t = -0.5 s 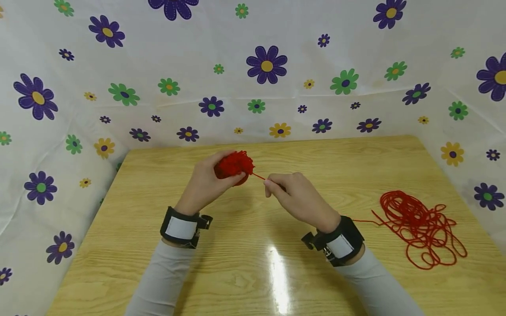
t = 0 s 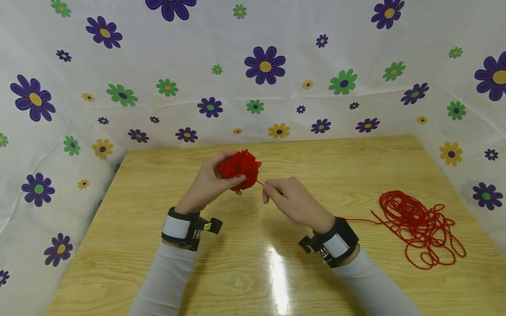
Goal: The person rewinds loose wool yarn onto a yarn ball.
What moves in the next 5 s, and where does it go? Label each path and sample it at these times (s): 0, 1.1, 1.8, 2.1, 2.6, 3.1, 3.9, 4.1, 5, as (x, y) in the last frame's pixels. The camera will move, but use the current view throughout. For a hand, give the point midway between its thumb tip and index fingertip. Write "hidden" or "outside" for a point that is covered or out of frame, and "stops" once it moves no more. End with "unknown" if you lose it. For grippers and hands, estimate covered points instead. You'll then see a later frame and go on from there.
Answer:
red yarn ball: (240, 170) (250, 171) (262, 193) (263, 195) (254, 162) (256, 160) (266, 191) (267, 195) (252, 162)
left hand: (237, 166) (245, 168) (252, 189) (255, 191) (246, 160) (246, 156) (257, 186) (260, 190) (243, 158)
right hand: (256, 192) (254, 192) (269, 177) (261, 177) (255, 178) (260, 179) (267, 176) (267, 176) (255, 184)

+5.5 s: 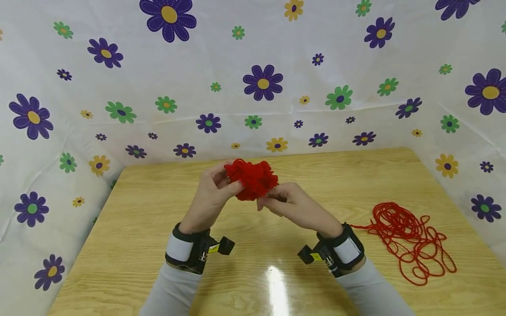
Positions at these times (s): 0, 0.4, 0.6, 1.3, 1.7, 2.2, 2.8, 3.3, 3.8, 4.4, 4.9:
red yarn ball: (252, 179) (262, 195) (262, 197) (252, 178) (250, 172) (253, 174) (262, 195) (265, 203) (253, 183) (243, 173) (251, 183)
left hand: (239, 173) (250, 187) (253, 193) (244, 176) (239, 170) (239, 173) (250, 189) (260, 195) (247, 176) (232, 168) (239, 175)
right hand: (253, 201) (264, 189) (268, 186) (258, 193) (248, 200) (246, 204) (270, 185) (270, 184) (256, 197) (246, 212) (254, 208)

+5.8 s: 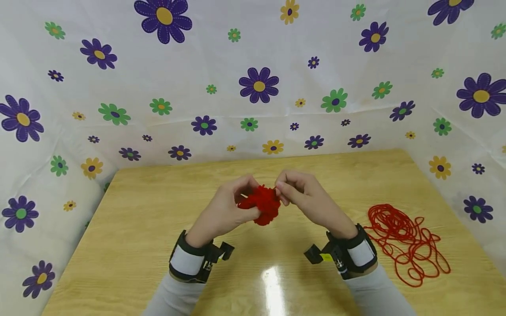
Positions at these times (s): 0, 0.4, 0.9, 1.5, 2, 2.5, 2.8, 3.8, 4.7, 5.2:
red yarn ball: (260, 205) (251, 189) (250, 183) (247, 189) (259, 213) (256, 206) (251, 195) (246, 182) (259, 204) (257, 202)
left hand: (253, 199) (245, 185) (238, 179) (234, 182) (249, 202) (250, 199) (245, 190) (232, 177) (248, 194) (249, 196)
right hand: (267, 188) (255, 203) (248, 212) (253, 213) (263, 196) (264, 193) (259, 198) (243, 220) (268, 188) (268, 189)

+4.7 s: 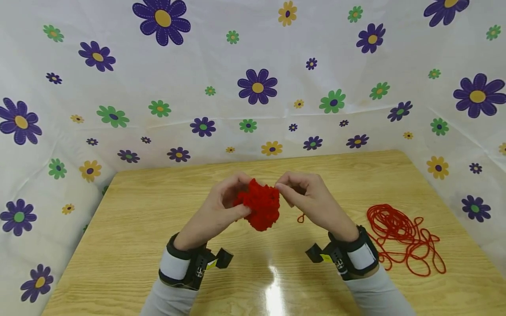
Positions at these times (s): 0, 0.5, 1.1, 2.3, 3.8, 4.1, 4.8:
red yarn ball: (259, 205) (256, 203) (251, 193) (252, 196) (249, 196) (247, 186) (252, 189)
left hand: (247, 195) (248, 197) (241, 185) (241, 181) (251, 188) (241, 176) (236, 179)
right hand: (267, 188) (267, 190) (254, 202) (250, 214) (256, 202) (252, 208) (245, 217)

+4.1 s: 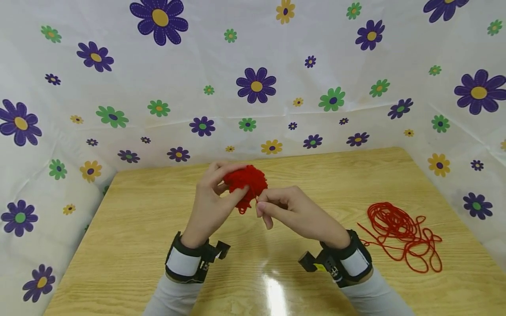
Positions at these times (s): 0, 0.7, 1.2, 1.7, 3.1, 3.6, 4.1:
red yarn ball: (246, 185) (251, 188) (255, 202) (257, 221) (248, 181) (243, 181) (249, 188)
left hand: (240, 175) (235, 178) (241, 191) (246, 212) (241, 176) (231, 173) (239, 177)
right hand: (251, 208) (244, 217) (263, 193) (266, 189) (249, 209) (249, 215) (258, 205)

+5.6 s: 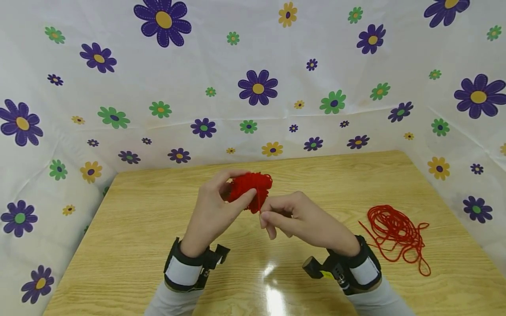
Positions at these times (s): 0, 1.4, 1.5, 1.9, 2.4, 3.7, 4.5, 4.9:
red yarn ball: (250, 190) (263, 216) (263, 217) (259, 216) (252, 200) (253, 190) (263, 217) (259, 212)
left hand: (245, 181) (259, 203) (261, 206) (259, 207) (251, 194) (240, 179) (260, 205) (259, 203)
right hand: (255, 218) (267, 203) (268, 201) (268, 199) (263, 206) (254, 214) (268, 196) (268, 198)

